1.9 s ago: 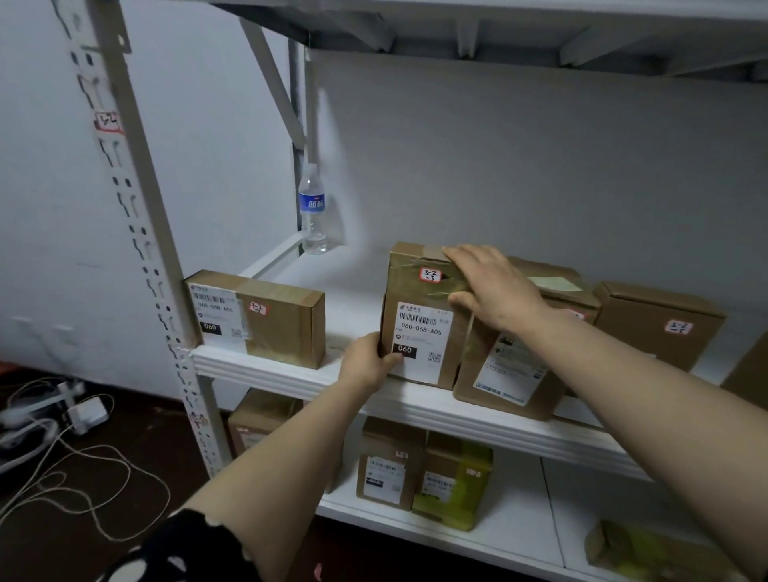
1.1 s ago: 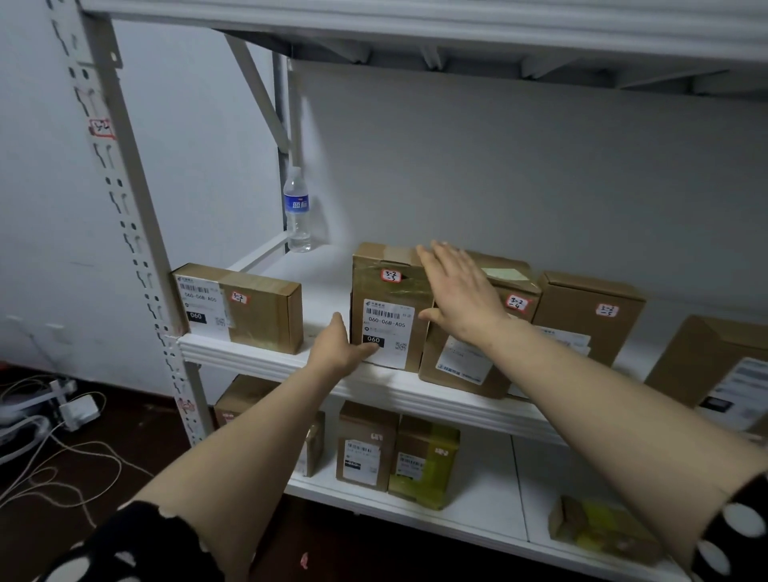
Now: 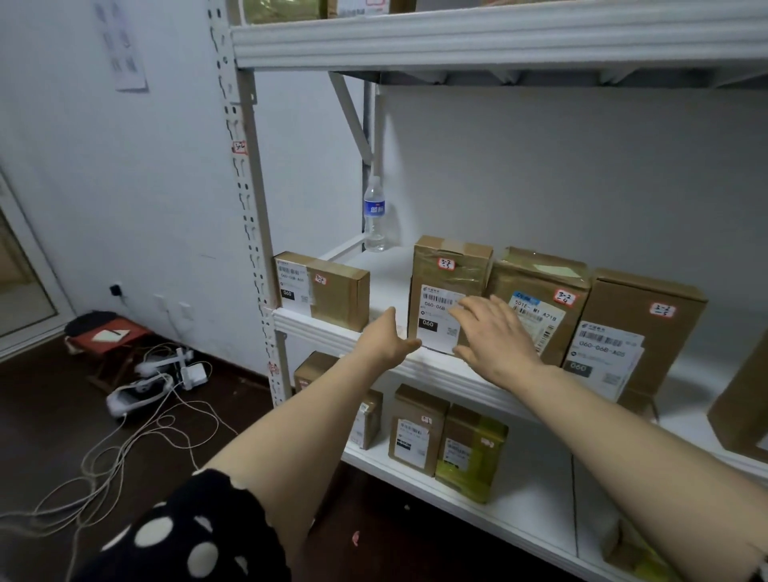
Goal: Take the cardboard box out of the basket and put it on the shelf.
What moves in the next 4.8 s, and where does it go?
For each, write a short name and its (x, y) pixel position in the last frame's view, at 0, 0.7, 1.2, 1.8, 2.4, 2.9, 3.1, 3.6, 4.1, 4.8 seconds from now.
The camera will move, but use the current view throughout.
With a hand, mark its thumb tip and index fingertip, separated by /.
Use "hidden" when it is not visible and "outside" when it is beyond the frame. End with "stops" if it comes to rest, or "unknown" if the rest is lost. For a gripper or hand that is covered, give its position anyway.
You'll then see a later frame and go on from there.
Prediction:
left hand: (422, 339)/(389, 303) (444, 397)/(428, 355) outside unknown
right hand: (450, 341)/(448, 296) (473, 418)/(482, 377) outside unknown

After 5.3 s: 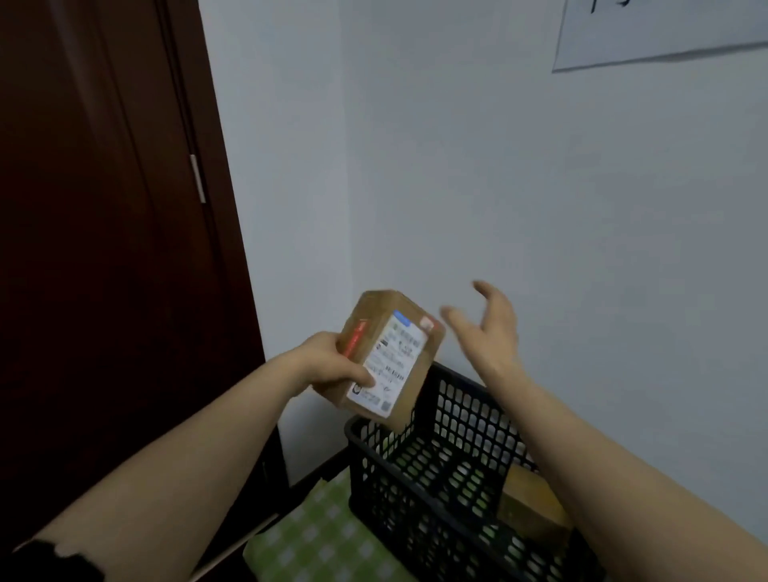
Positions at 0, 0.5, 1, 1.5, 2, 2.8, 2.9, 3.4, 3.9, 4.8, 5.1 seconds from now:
cardboard box with blue-tabbed white label: (384, 358) (389, 329) (364, 339) outside hidden hidden hidden hidden hidden hidden hidden
left hand: (374, 383)/(366, 355) (375, 374)/(366, 337) (349, 391)/(337, 344) outside unknown
right hand: (438, 306)/(473, 278) (402, 365)/(413, 330) (379, 368)/(390, 337) outside unknown

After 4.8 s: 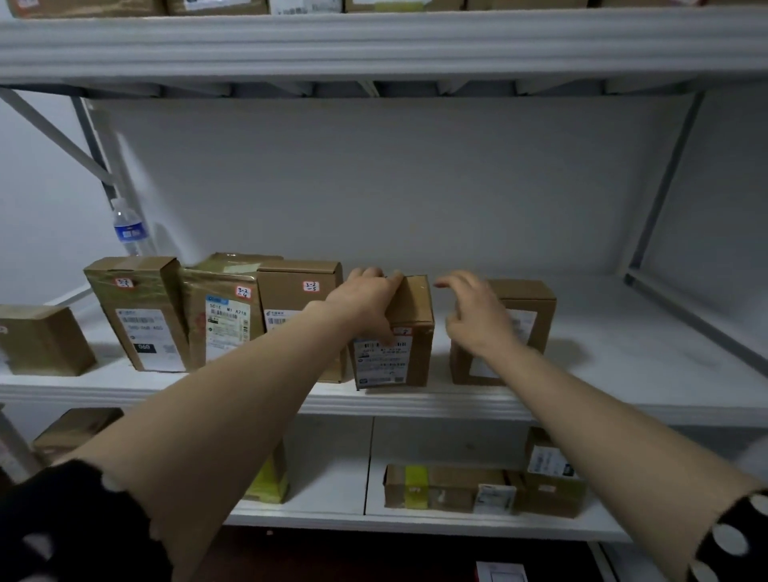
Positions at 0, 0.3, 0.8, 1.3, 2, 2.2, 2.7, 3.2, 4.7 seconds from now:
left hand: (395, 340)/(402, 272) (398, 332)/(407, 280) (373, 313)/(402, 271) (368, 312)/(393, 267) (447, 506)/(459, 479) outside unknown
right hand: (453, 314)/(436, 275) (410, 368)/(426, 334) (403, 374)/(407, 361) (408, 369)/(411, 363) (500, 527)/(521, 515) outside unknown

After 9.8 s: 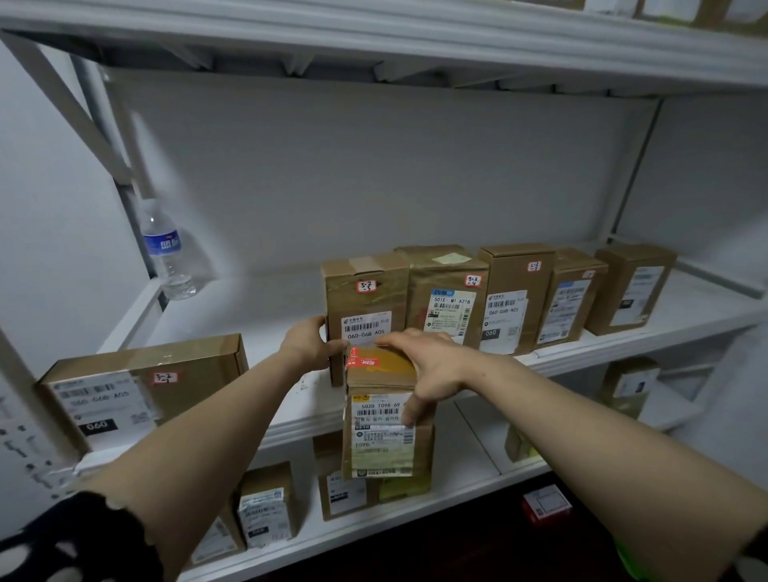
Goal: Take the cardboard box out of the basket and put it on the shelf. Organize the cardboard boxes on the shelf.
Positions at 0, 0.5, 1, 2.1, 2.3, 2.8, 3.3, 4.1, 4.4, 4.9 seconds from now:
small cardboard box with orange-yellow taped end: (389, 415) (300, 387) (293, 380) (291, 357) (291, 357) (286, 357) stops
left hand: (349, 342)/(338, 325) (251, 298)/(247, 279) (193, 369)/(214, 334) (180, 372)/(218, 339) (181, 376)/(216, 333) (192, 382)/(219, 311) (293, 319)/(285, 271) unknown
right hand: (397, 419)/(370, 334) (310, 397)/(287, 320) (299, 388)/(272, 321) (298, 357)/(279, 311) (293, 374)/(274, 309) (286, 372)/(260, 285) (362, 342)/(368, 294) unknown

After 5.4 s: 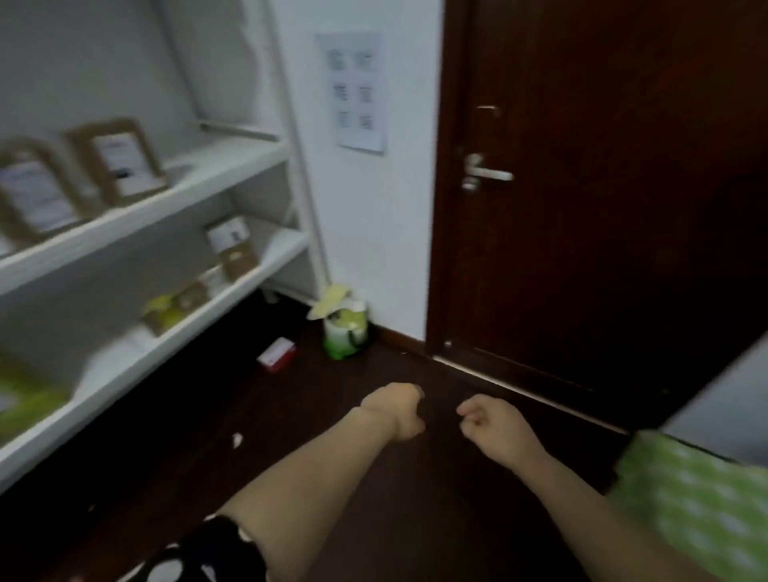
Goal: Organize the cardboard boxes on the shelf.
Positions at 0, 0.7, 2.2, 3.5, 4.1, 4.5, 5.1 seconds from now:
cardboard box with wide yellow-green tape: (26, 398) (26, 398) outside outside outside stops
left hand: (423, 422)/(423, 392) (109, 382)/(113, 371) outside outside outside outside (150, 319)/(118, 309)
right hand: (463, 429)/(453, 418) (161, 354)/(154, 349) (23, 423)/(9, 398) (2, 438)/outside outside (5, 433)/(3, 389) (160, 295)/(145, 281)

